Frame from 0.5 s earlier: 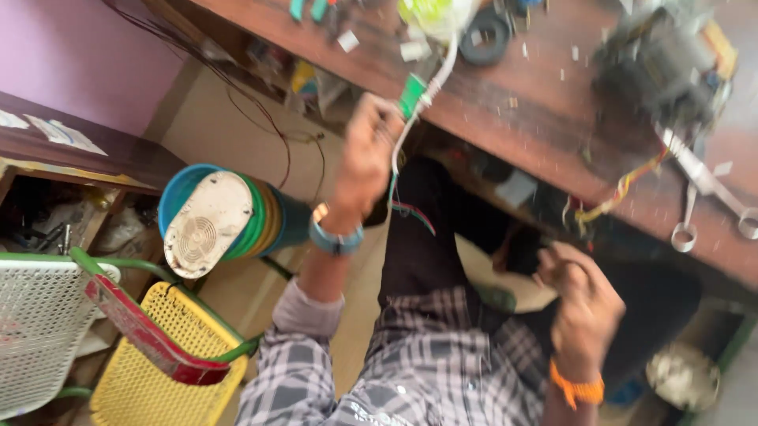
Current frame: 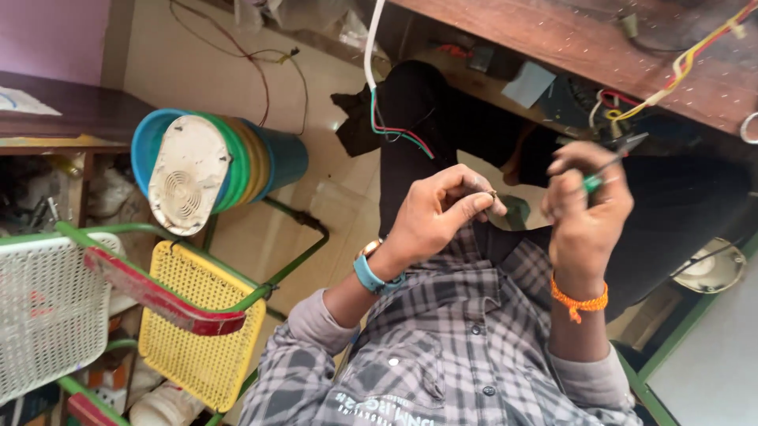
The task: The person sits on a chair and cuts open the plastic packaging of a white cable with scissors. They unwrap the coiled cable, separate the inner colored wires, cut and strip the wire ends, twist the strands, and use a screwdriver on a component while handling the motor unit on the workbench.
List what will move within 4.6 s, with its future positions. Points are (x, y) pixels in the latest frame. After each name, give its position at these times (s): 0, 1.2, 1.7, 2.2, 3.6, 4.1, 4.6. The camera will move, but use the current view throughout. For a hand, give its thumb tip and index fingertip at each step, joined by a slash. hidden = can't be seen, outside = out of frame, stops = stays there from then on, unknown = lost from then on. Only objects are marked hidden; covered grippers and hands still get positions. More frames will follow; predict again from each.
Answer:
green-handled wire cutter: (604, 172) (518, 201) (566, 221) (551, 239) (497, 224) (497, 235) (464, 240)
small metal component: (493, 195) (482, 193) (528, 187) (525, 215) (483, 199) (477, 209) (448, 227)
left hand: (487, 200)/(489, 198) (480, 197)/(481, 187) (517, 186)/(528, 185) (513, 212)/(519, 210) (477, 199)/(483, 192) (469, 208)/(475, 201) (440, 222)/(448, 221)
right hand: (550, 172)/(553, 155) (490, 194)/(495, 191) (570, 212)/(562, 182) (532, 230)/(541, 209) (501, 217)/(499, 190) (493, 221)/(491, 200) (470, 237)/(459, 217)

